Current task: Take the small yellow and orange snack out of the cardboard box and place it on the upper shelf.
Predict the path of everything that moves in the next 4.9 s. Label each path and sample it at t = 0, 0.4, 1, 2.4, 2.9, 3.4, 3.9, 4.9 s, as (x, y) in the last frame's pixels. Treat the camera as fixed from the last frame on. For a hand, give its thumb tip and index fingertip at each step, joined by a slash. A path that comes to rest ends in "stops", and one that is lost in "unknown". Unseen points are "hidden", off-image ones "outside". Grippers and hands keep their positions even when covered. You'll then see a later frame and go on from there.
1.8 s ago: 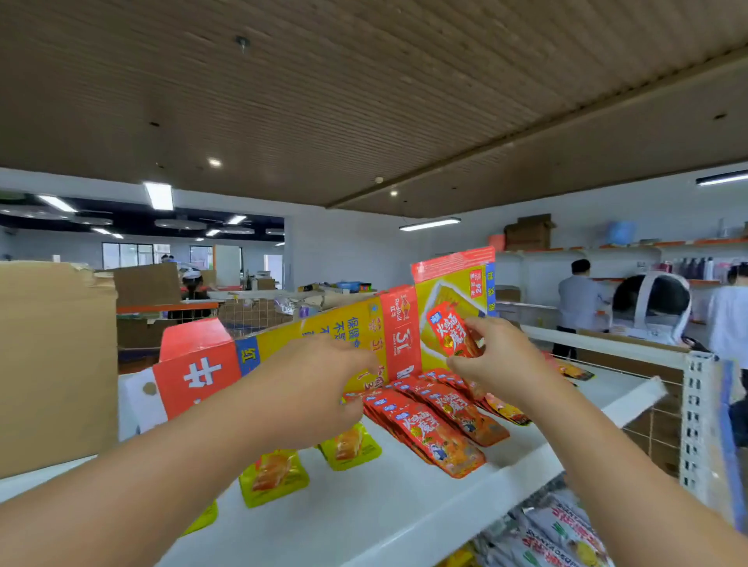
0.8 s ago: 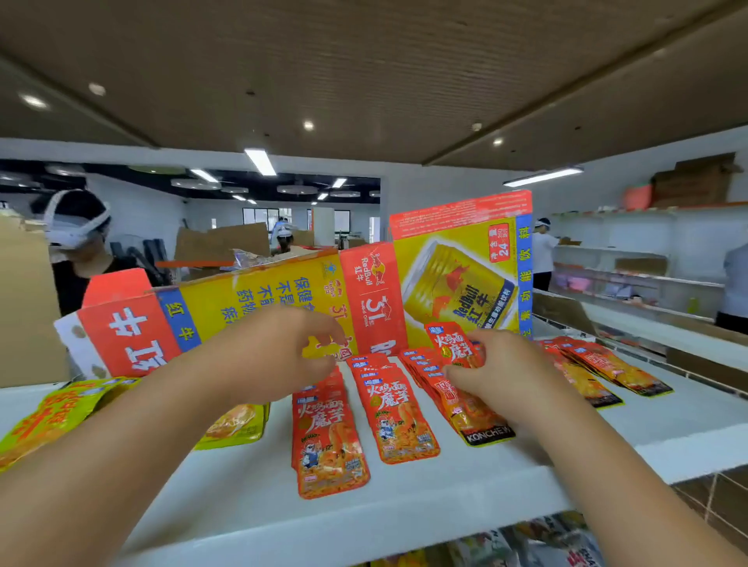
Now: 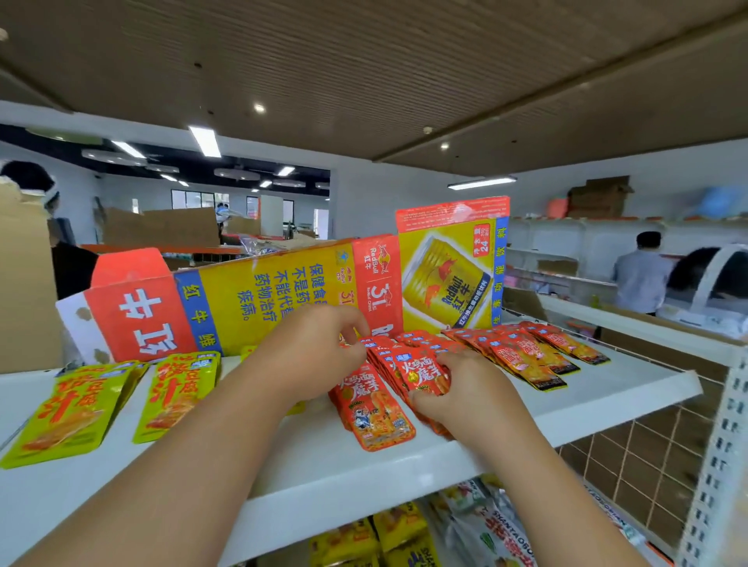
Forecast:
red-orange snack packet: (425, 378) (423, 381) (422, 384) (435, 394) stops
yellow-orange Konchew snack packet: hidden hidden hidden (488, 340) (483, 339) (583, 336) (576, 337) (558, 347)
left hand: (359, 338)/(369, 333) (366, 342)/(373, 337) (366, 342)/(373, 338) (367, 343)/(375, 341) (396, 359)/(402, 346) (524, 351)/(528, 341) (516, 337)/(530, 334) (512, 334)/(519, 338)
right hand: (408, 390)/(429, 368) (407, 398)/(431, 387) (413, 377)/(438, 367) (478, 346)/(498, 340) (474, 347)/(493, 340) (575, 344)/(589, 335) (557, 336)/(580, 334) (541, 348)/(558, 340)

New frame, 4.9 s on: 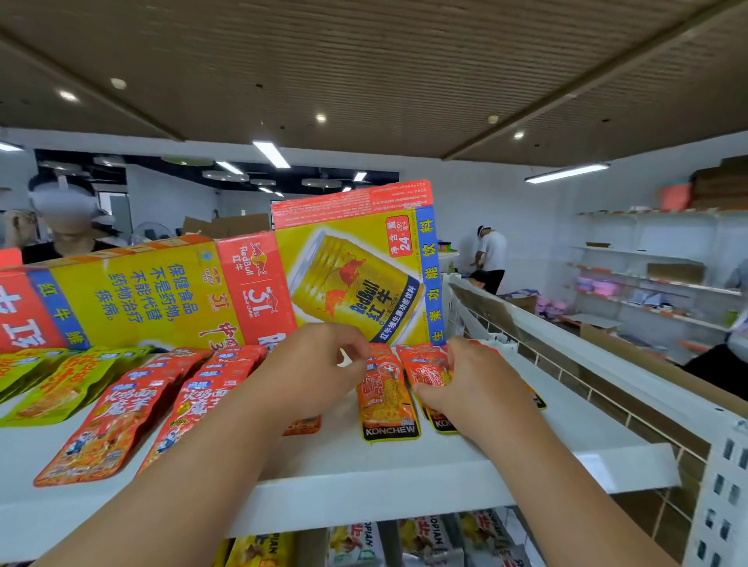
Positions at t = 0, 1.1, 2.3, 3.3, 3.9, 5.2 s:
yellow-orange Konchew snack packet: (431, 380) (433, 384) (454, 401) stops
left hand: (361, 357)/(368, 362) (365, 363)/(370, 371) (438, 392)/(450, 372) (446, 410)/(456, 392) (448, 410)/(462, 390) (447, 410)/(463, 386)
right hand: (415, 379)/(446, 370) (412, 380)/(442, 365) (442, 327)/(437, 334) (434, 336)/(423, 338) (436, 336)/(417, 339) (437, 337)/(431, 343)

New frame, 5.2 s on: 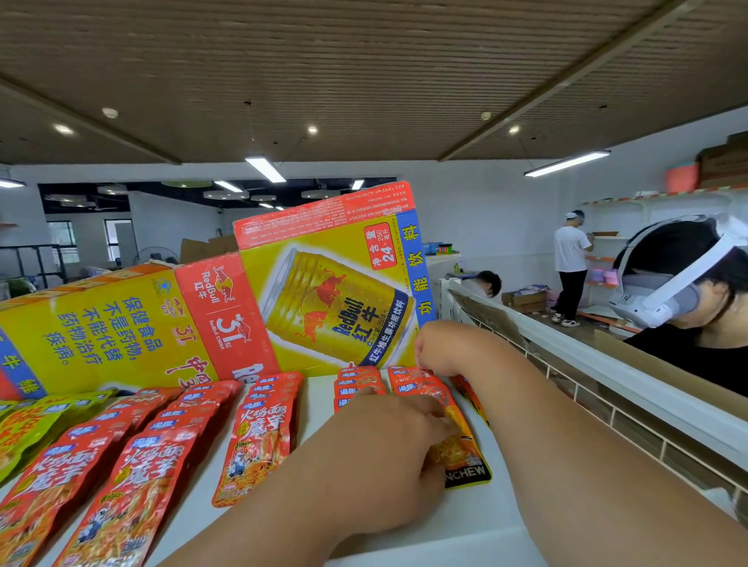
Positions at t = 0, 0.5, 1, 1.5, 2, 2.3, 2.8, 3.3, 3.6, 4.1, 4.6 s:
left hand: (439, 457)/(460, 422) (388, 374)/(390, 340) (357, 357)/(335, 299) outside unknown
right hand: (432, 356)/(427, 363) (421, 323)/(420, 329) (368, 351)/(377, 321) outside outside unknown

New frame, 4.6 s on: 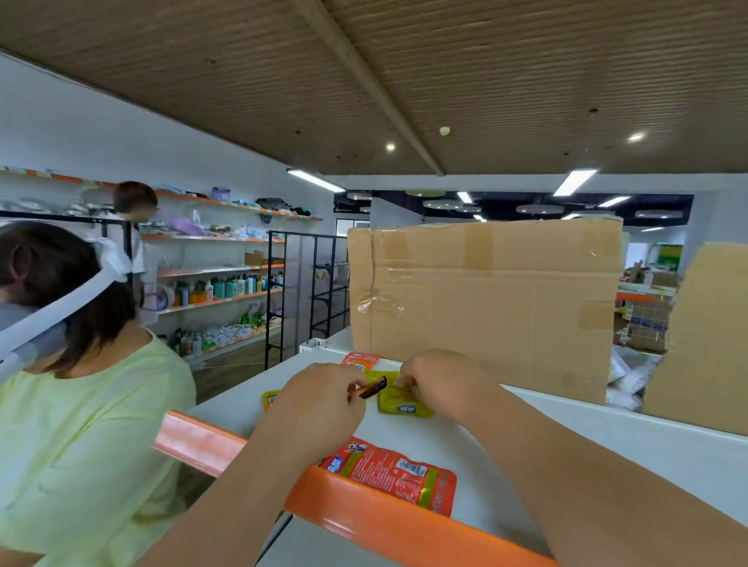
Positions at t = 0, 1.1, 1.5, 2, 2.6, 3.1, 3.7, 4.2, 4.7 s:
yellow-orange Konchew snack packet: (367, 389) (440, 358) (504, 424) (510, 421) (517, 416) (517, 394) outside outside hidden
yellow-green snack packet: (386, 379) (518, 357) (570, 432) (578, 436) (584, 428) (585, 412) outside hidden hidden
left hand: (356, 388)/(371, 380) (448, 330)/(446, 303) (506, 417)/(497, 409) (520, 440)/(512, 433) (491, 432)/(499, 405) (509, 410)/(514, 388) outside unknown
right hand: (418, 380)/(406, 381) (552, 332)/(551, 339) (548, 429)/(561, 417) (561, 440)/(544, 405) (574, 433)/(546, 405) (577, 420)/(566, 394) outside unknown

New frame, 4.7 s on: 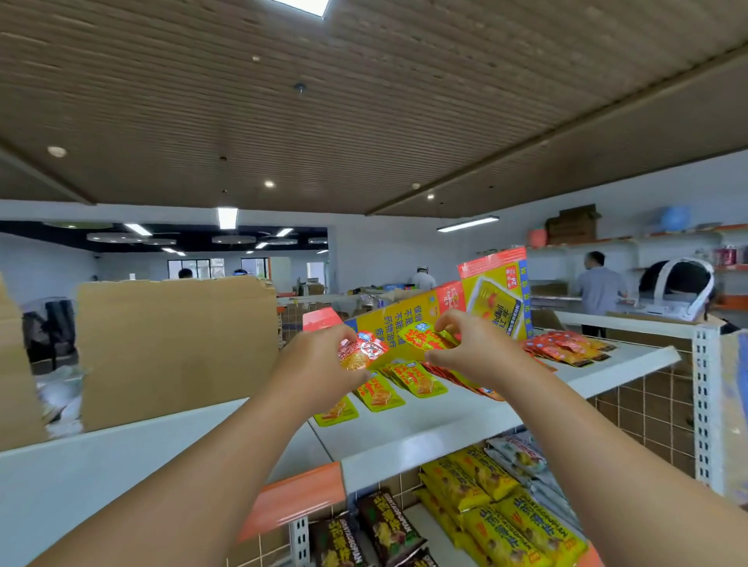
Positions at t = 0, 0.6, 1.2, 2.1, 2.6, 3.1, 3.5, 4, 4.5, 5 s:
yellow-orange Konchew snack packet: (362, 352) (284, 350) (275, 368) (289, 365) (318, 355) (379, 335) (512, 324) (562, 339) (575, 329) (576, 342)
yellow-green snack packet: (427, 339) (354, 382) (368, 408) (251, 420) stops
left hand: (370, 368)/(358, 335) (297, 367)/(290, 348) (289, 381)/(282, 366) (305, 376)/(292, 357) (311, 370)/(328, 356) (336, 349)/(348, 327) (475, 339)/(478, 320) (520, 349)/(516, 333) (541, 330)/(538, 317) (550, 331)/(550, 326)
right hand: (422, 352)/(433, 329) (316, 385)/(331, 369) (312, 404)/(330, 390) (316, 380)/(308, 381) (318, 371)/(323, 355) (373, 350)/(390, 327) (500, 338)/(515, 319) (547, 348)/(551, 333) (558, 336)/(562, 329) (563, 347)/(565, 338)

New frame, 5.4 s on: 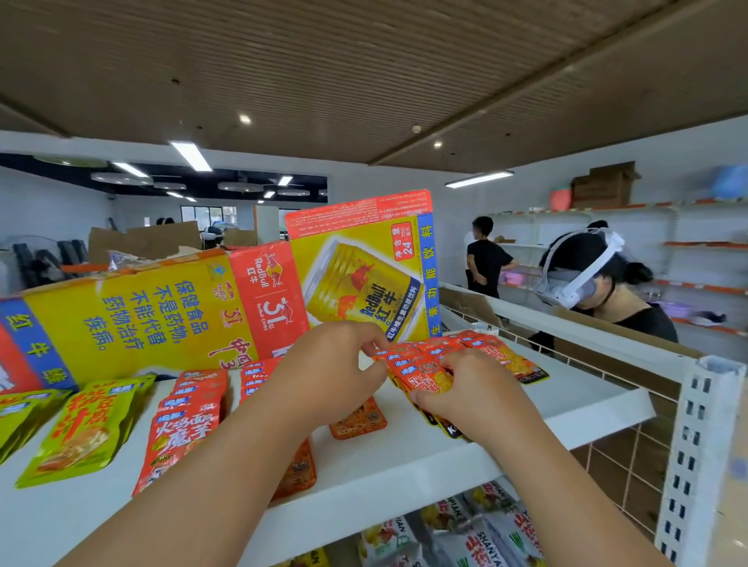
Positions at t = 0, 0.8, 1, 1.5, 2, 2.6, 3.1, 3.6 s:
yellow-orange Konchew snack packet: (428, 383) (429, 385) (432, 388) (440, 396) (441, 407) (441, 407) hidden hidden
left hand: (384, 355)/(391, 342) (384, 365)/(393, 360) (383, 364)/(392, 359) (378, 369)/(387, 361) (389, 378)/(395, 368) (198, 409)/(219, 351) unknown
right hand: (412, 388)/(441, 390) (406, 390)/(437, 379) (408, 386)/(436, 375) (414, 373)/(439, 350) (426, 364)/(439, 351) (219, 373)/(254, 325) unknown

